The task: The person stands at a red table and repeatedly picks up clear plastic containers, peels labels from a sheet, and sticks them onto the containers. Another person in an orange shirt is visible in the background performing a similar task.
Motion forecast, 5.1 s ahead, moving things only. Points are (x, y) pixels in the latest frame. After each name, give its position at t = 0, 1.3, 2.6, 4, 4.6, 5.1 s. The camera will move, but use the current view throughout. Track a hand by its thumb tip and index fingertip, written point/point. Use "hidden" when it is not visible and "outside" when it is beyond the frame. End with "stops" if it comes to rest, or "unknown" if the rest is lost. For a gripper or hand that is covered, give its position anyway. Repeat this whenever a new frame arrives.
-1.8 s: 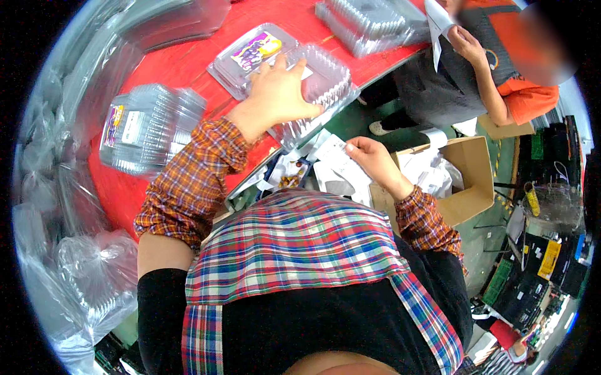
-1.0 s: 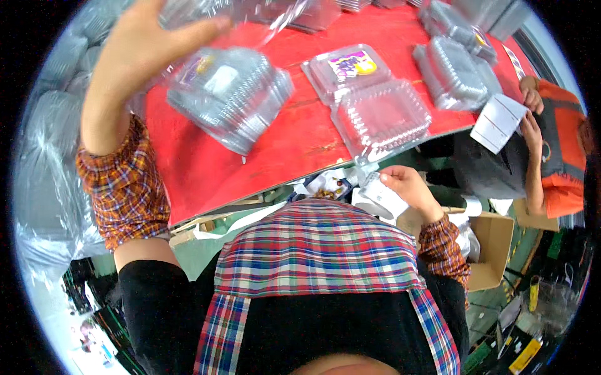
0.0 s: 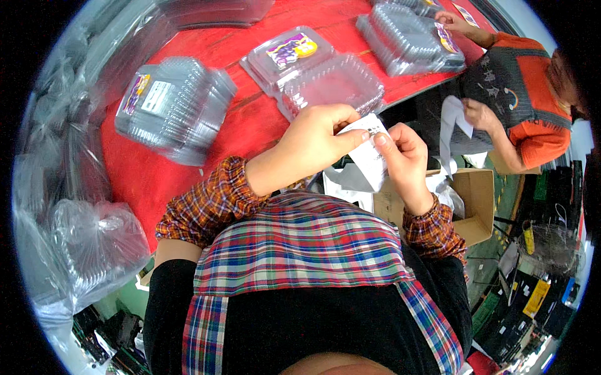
white label strip: (368, 152) (396, 147) (350, 171) (349, 155) (352, 120) (353, 122)
clear clamshell container: (315, 79) (315, 79) (141, 25) (159, 101) stops
left hand: (362, 136)/(357, 132) (343, 103)/(342, 88) unknown
right hand: (374, 141)/(374, 137) (394, 136)/(394, 144) (343, 144)/(341, 147) (351, 147)/(349, 143) (335, 88)/(332, 97) (336, 88)/(334, 96)

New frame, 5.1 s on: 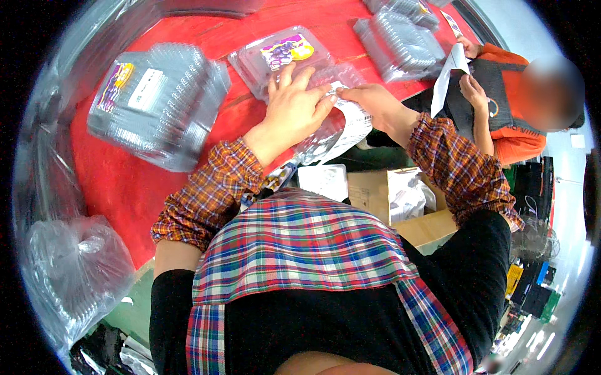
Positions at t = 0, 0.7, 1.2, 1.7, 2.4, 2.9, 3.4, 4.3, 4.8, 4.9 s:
white label strip: (353, 124) (348, 181) (349, 168) (331, 173) (349, 161) (347, 160) (352, 123) (366, 184) (347, 167) (349, 168)
clear clamshell container: (302, 84) (310, 90) (315, 88) (157, 15) (151, 95) stops
clear clamshell container: hidden hidden hidden (303, 88) (303, 88) (303, 88) (303, 88) (303, 88) (317, 86) (316, 89)
left hand: (332, 101)/(326, 89) (343, 133)/(345, 77) (334, 102)/(330, 66) unknown
right hand: (340, 90)/(334, 97) (355, 162)/(348, 157) (352, 134)/(343, 129) (327, 147)/(324, 147) (355, 153)/(357, 118) (352, 142)/(347, 146) (342, 93)/(335, 98) (375, 166)/(369, 170) (350, 137)/(341, 132) (349, 136)/(340, 131)

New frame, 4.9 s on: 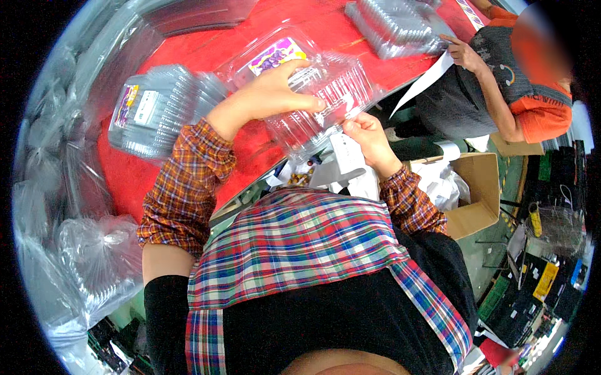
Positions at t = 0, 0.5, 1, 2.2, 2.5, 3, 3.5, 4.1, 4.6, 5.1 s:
white label strip: (347, 157) (335, 155) (338, 156) (326, 107) (327, 105) (358, 166) (330, 145) (333, 145) (364, 167) (384, 158)
clear clamshell container: (299, 81) (259, 17) (139, 108) (150, 105) (150, 105) (150, 105) (150, 105) (150, 105) hidden hidden
clear clamshell container: hidden (288, 82) (288, 82) (288, 82) (288, 82) (288, 82) (294, 84) (266, 27) (151, 91) (153, 100)
left hand: (317, 106)/(308, 64) (247, 40)/(242, 11) (160, 117)/(136, 88) (274, 91)/(263, 74) (283, 97)/(286, 74) (314, 108)/(297, 70) (306, 100)/(298, 67) (248, 30)/(247, 11) (170, 107)/(143, 78) (184, 81)/(163, 57)
right hand: (343, 123)/(334, 120) (330, 124)/(325, 128) (333, 125)/(329, 133) (310, 78)/(309, 86) (304, 76)/(308, 85) (352, 150)/(356, 150) (327, 119)/(320, 120) (331, 120)/(326, 124) (359, 148)/(359, 158) (384, 144)/(379, 147)

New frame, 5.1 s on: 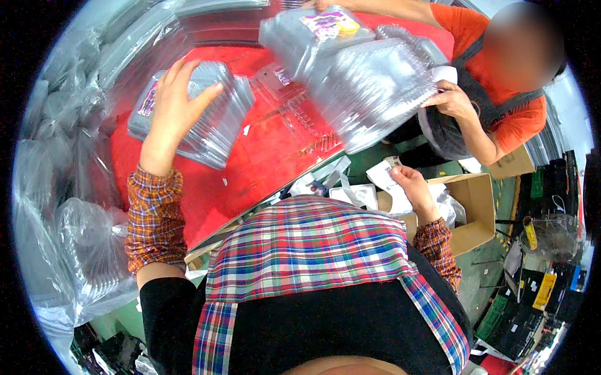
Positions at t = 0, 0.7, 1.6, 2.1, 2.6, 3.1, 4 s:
white label strip: (391, 184) (354, 168) (397, 149) (372, 157) (406, 169) (366, 137) (355, 108)
stack of clear clamshell containers: (352, 77) (322, 92) (306, 89) (304, 90) (309, 99) (308, 93) (308, 93)
clear clamshell container: (352, 64) (320, 76) (301, 74) (301, 80) (308, 85) stops
left hand: (214, 89)/(196, 60) (360, 117)/(352, 61) (264, 154)/(267, 143) (308, 124)/(295, 72) (327, 126)/(318, 81) (354, 119)/(354, 116) (286, 93)/(289, 79)
right hand: (392, 171)/(387, 173) (349, 147)/(348, 147) (387, 119)/(372, 88) (371, 143)/(360, 125) (416, 153)/(416, 123) (376, 130)/(374, 92) (334, 84)/(334, 94)

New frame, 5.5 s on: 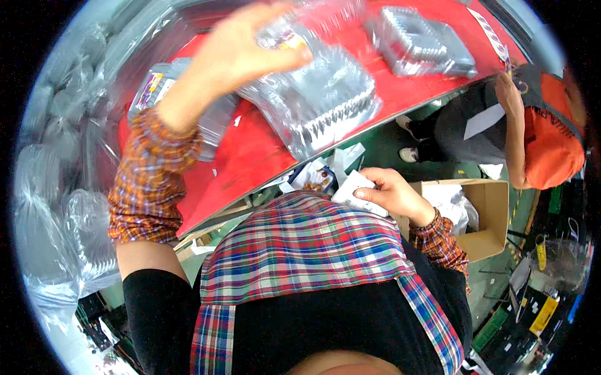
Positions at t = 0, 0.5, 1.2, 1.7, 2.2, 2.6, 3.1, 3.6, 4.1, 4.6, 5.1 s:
white label strip: (359, 193) (342, 189) (351, 135) (353, 118) (369, 100) (391, 136) (382, 161) (381, 156) (361, 153) (375, 140) (384, 102)
clear clamshell container: (296, 21) (165, 82) (175, 84) (175, 84) (175, 84) (175, 84) (175, 84) (175, 84) hidden hidden hidden
clear clamshell container: (315, 82) (315, 82) (315, 82) (315, 82) (315, 82) (315, 82) (318, 75) (125, 53) (157, 98) (166, 90) (166, 90)
left hand: (293, 56)/(281, 11) (182, 95)/(164, 63) (338, 123)/(336, 119) (333, 98)/(329, 93) (312, 66)/(317, 59) (339, 106)/(339, 92) (343, 112)/(337, 55) unknown
right hand: (355, 196)/(348, 182) (344, 191)/(338, 181) (349, 128)/(350, 125) (348, 99)/(346, 109) (345, 72)/(343, 83) (384, 124)/(382, 132) (384, 155)/(376, 157) (383, 150)/(375, 146) (369, 142)/(362, 146) (379, 124)/(379, 127) (365, 72)/(363, 83)

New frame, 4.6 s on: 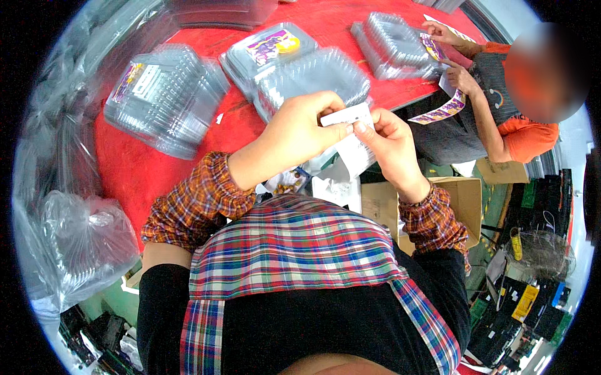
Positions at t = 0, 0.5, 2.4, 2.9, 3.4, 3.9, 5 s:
white label strip: (353, 139) (360, 103) (359, 141) (354, 128) (356, 115) (361, 108) (387, 141)
clear clamshell container: (297, 71) (297, 71) hidden (158, 75) stops
clear clamshell container: hidden hidden (305, 72) (305, 72) (305, 72) (305, 72) (337, 4)
left hand: (347, 129)/(342, 121) (297, 83)/(293, 82) unknown
right hand: (357, 124)/(356, 127) (341, 75)/(339, 85) (366, 135)/(357, 138) (365, 120)/(363, 132) (361, 103)/(361, 113) (347, 79)/(342, 93) (390, 139)/(380, 141)

